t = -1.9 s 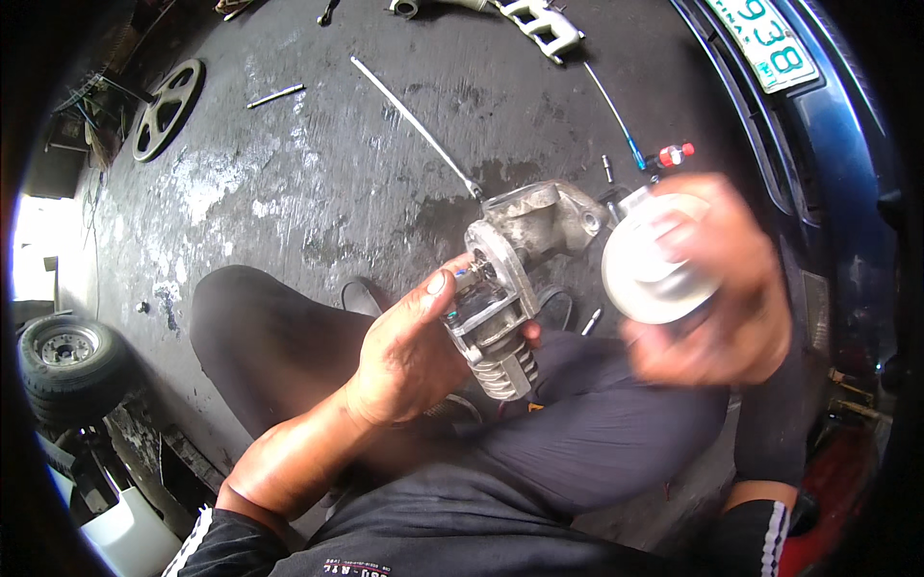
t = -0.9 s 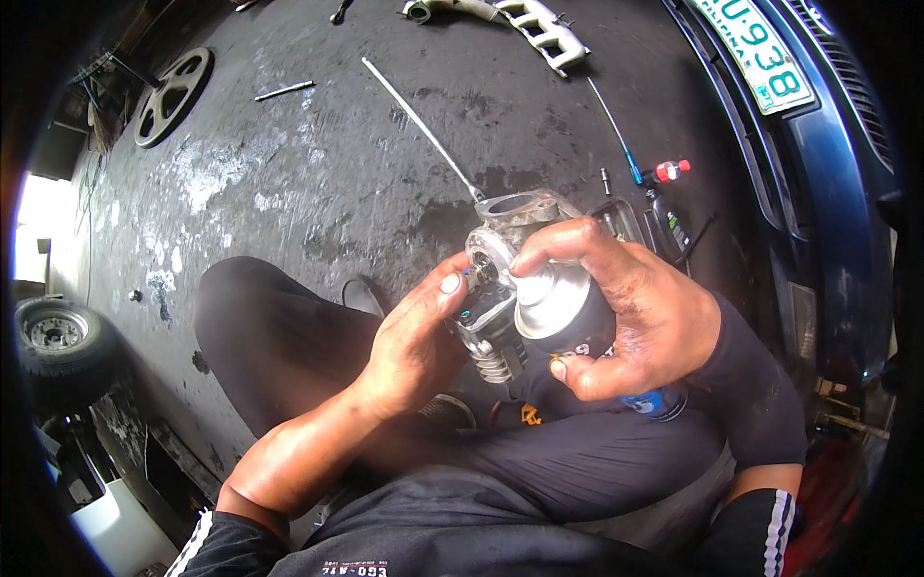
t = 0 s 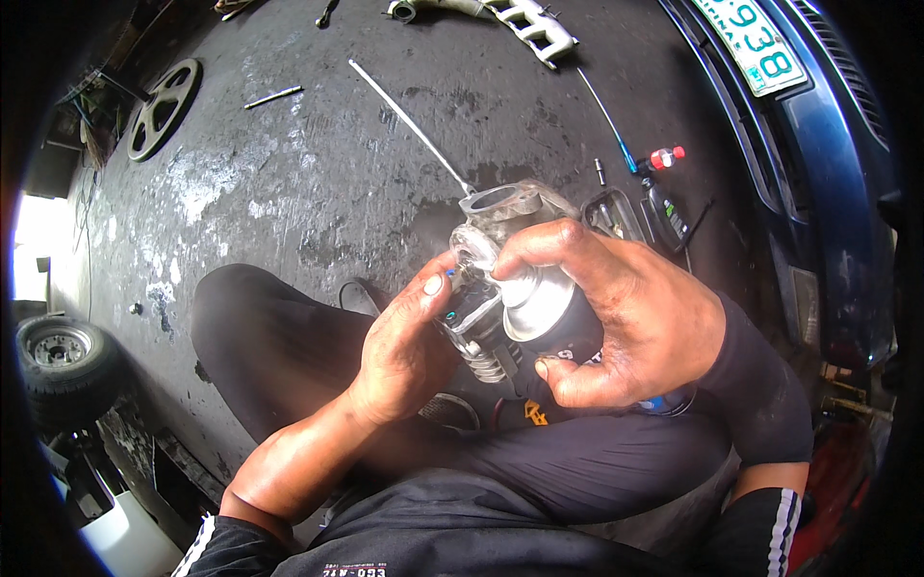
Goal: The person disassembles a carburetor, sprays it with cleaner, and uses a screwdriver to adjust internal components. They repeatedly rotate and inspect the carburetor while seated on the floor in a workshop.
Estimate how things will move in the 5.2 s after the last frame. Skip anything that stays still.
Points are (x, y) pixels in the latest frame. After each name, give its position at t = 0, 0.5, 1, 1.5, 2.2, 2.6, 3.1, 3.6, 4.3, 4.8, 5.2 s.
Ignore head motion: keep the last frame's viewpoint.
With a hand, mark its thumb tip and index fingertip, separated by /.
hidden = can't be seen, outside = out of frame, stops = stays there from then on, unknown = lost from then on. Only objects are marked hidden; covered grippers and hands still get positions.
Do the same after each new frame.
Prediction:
metal carburetor valve assembly: (484, 274) (488, 274) (496, 272) (525, 295) (486, 317) (475, 314) (472, 317) (467, 323) (469, 328) (463, 319) (465, 333)
blue aerosol cleaner can: (564, 323) (574, 321) (621, 299) hidden hidden (590, 295) stops
left hand: (436, 273)/(489, 247) (438, 275)/(483, 249) (434, 287)/(499, 251) (507, 363)/(489, 268) (451, 372)/(435, 293) (445, 380)/(431, 325) (454, 383)/(432, 331) (455, 394)/(430, 344) (453, 396)/(429, 344) (448, 385)/(426, 336) (449, 401)/(425, 347)
right hand: (551, 358)/(504, 266) (559, 360)/(518, 262) (631, 316)/(664, 265) (588, 389)/(653, 252) (497, 391)/(534, 226) (494, 379)/(524, 222) (487, 389)/(516, 252) (486, 394)/(494, 323) (490, 398)/(493, 328) (485, 382)/(493, 308) (489, 400)/(498, 331)

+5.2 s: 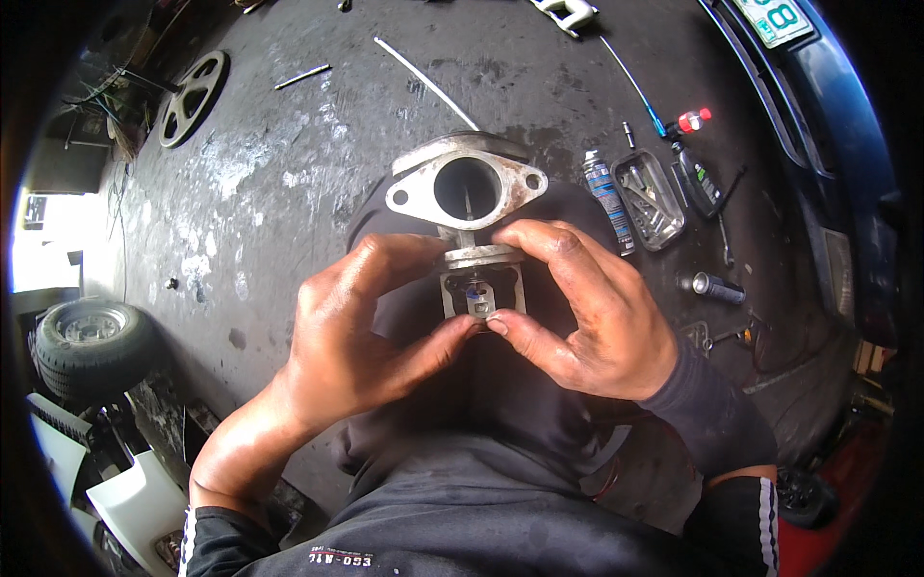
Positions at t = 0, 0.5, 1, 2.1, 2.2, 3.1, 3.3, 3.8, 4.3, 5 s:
metal carburetor valve assembly: (476, 242) (477, 247) (475, 246) (467, 248) (468, 252) (472, 248) (469, 247) (469, 247) (464, 246) (569, 272)
left hand: (462, 321)/(437, 257) (468, 322)/(437, 257) (464, 316)/(438, 256) (460, 331)/(420, 253) (459, 337)/(422, 256) (451, 347)/(426, 254) (444, 340)/(429, 250) (441, 345)/(422, 252) (449, 341)/(420, 239) (562, 447)/(518, 247)
right hand: (502, 317)/(505, 230) (503, 320)/(505, 239) (497, 312)/(503, 235) (503, 323)/(502, 242) (505, 327)/(500, 245) (498, 332)/(498, 238) (498, 328)/(497, 239) (498, 333)/(494, 239) (498, 320)/(490, 227) (621, 341)/(591, 268)

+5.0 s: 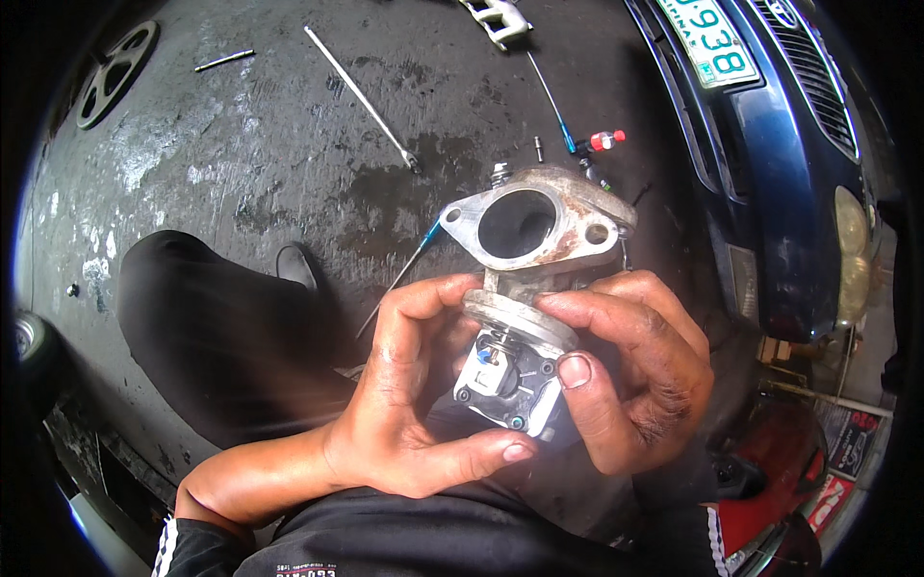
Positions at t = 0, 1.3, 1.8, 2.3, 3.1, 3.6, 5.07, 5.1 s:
metal carburetor valve assembly: (520, 300) (492, 331) (488, 339) (488, 333) (175, 201) (152, 211) (452, 404) (450, 403)
thin scraper blade with taped handle: hidden hidden hidden hidden (538, 321) hidden (450, 218) (443, 220)
left hand: (516, 459)/(465, 273) (429, 464)/(474, 299) (422, 453)/(488, 305) (400, 436)/(489, 308) (133, 208)/(171, 180) (117, 222)/(155, 183) (429, 459)/(465, 351) (426, 458)/(465, 353)
right hand: (571, 362)/(550, 301) (533, 388)/(501, 313) (541, 375)/(499, 312) (544, 361)/(497, 293) (529, 324)/(531, 328) (494, 354)/(497, 363) (422, 302)/(417, 235) (415, 300)/(411, 236)

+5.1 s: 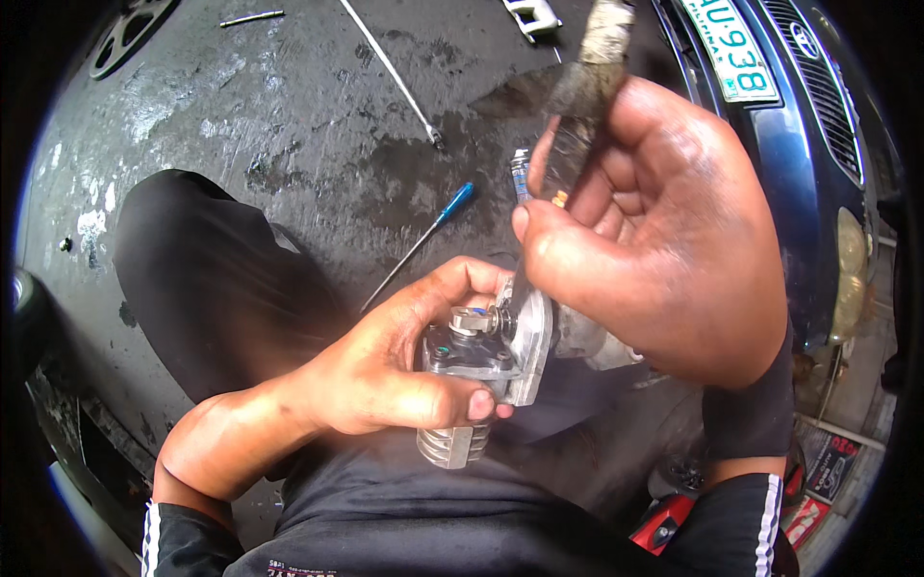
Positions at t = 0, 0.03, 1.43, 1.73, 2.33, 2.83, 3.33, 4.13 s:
metal carburetor valve assembly: (513, 353) (512, 352) (470, 363) (472, 356) (458, 338) (486, 261) (497, 278) (502, 289)
thin scraper blade with taped handle: (573, 141) (563, 143) (421, 153) (428, 142) (440, 143) (624, 341) (601, 388) (584, 405)
left hand: (492, 411)/(522, 302) (491, 409)/(521, 304) (474, 357)/(499, 291) (472, 359)/(496, 277) (488, 365)/(472, 235) (500, 372)/(448, 230) (498, 391)/(449, 243) (500, 404)/(461, 246)
right hand: (528, 222)/(534, 153) (519, 221)/(524, 156) (454, 216)/(454, 182) (461, 201)/(460, 168) (477, 229)/(459, 176) (559, 343)/(569, 303) (555, 402)/(566, 359) (548, 393)/(554, 372)

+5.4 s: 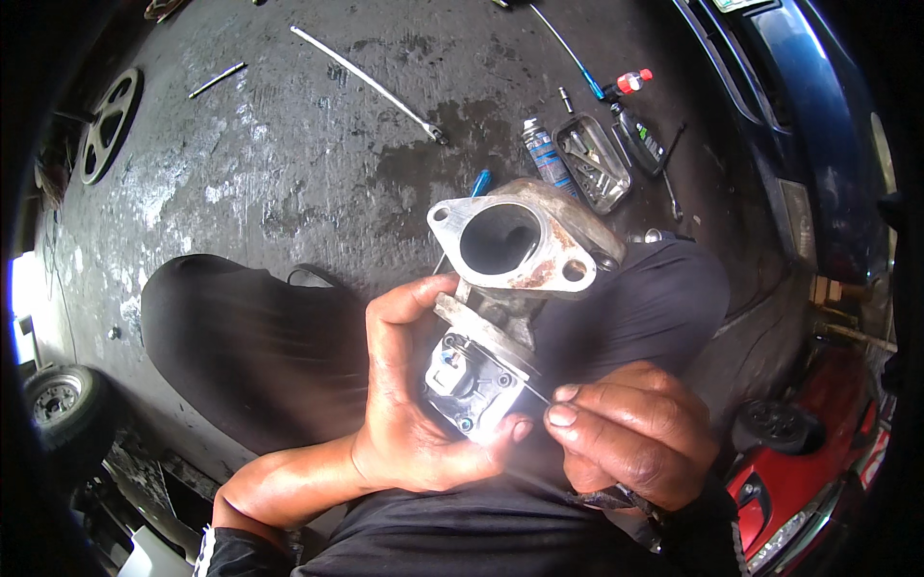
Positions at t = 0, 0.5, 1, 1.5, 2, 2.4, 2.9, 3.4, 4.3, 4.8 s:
metal carburetor valve assembly: (494, 314) (482, 313) (476, 309) (485, 302) (488, 298) (487, 296) (505, 317) (522, 416) (512, 482) (512, 475)
thin scraper blade with taped handle: (589, 454) (572, 453) (562, 462) (568, 445) (572, 437) (585, 432) (626, 421) (618, 267) (632, 475) (629, 485)
left hand: (522, 425)/(441, 272) (512, 427)/(438, 267) (505, 420)/(425, 266) (520, 398)/(437, 273) (517, 387)/(435, 270) (518, 394)/(436, 268) (509, 412)/(481, 271) (459, 460)/(530, 353) (453, 516)/(547, 447) (460, 516)/(545, 442)
right hand: (549, 427)/(550, 412) (535, 435)/(532, 411) (537, 427)/(523, 415) (542, 433)/(539, 394) (546, 401)/(548, 399) (558, 400)/(556, 393) (583, 401)/(570, 370) (593, 280)/(554, 231) (578, 500)/(539, 491) (581, 497)/(533, 489)

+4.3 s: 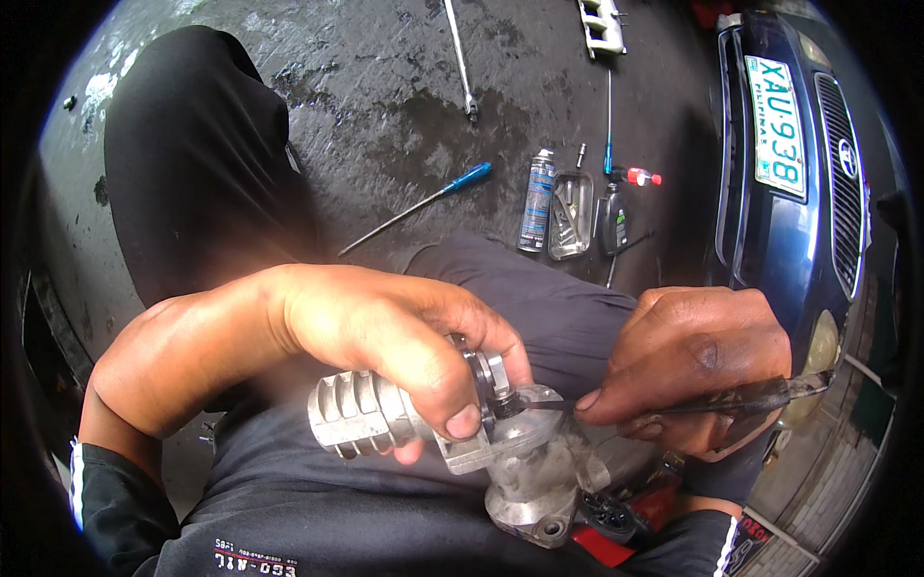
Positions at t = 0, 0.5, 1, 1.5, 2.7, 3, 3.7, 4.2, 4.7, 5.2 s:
metal carburetor valve assembly: (488, 430) (487, 424) (487, 407) (491, 392) (469, 405) (462, 411) (467, 406) (470, 408) (471, 404) (478, 398)
thin scraper blade with taped handle: (679, 404) (660, 422) (649, 384) (644, 386) (639, 394) (634, 386) (634, 399) (633, 411) (629, 411) (638, 388)
left hand: (440, 449)/(508, 411) (439, 452)/(509, 405) (431, 429)/(501, 388) (442, 407)/(506, 366) (410, 426)/(490, 393) (394, 435)/(493, 400) (406, 428)/(493, 395) (417, 421)/(492, 393) (429, 420)/(487, 391) (434, 437)/(520, 386)
right hand: (601, 441)/(589, 417) (589, 445)/(574, 418) (568, 416)/(550, 395) (567, 403)/(541, 383) (587, 411)/(578, 400) (591, 401)/(585, 400) (598, 419)/(576, 403) (580, 420)/(569, 416) (571, 414)/(557, 406) (584, 414)/(580, 390)

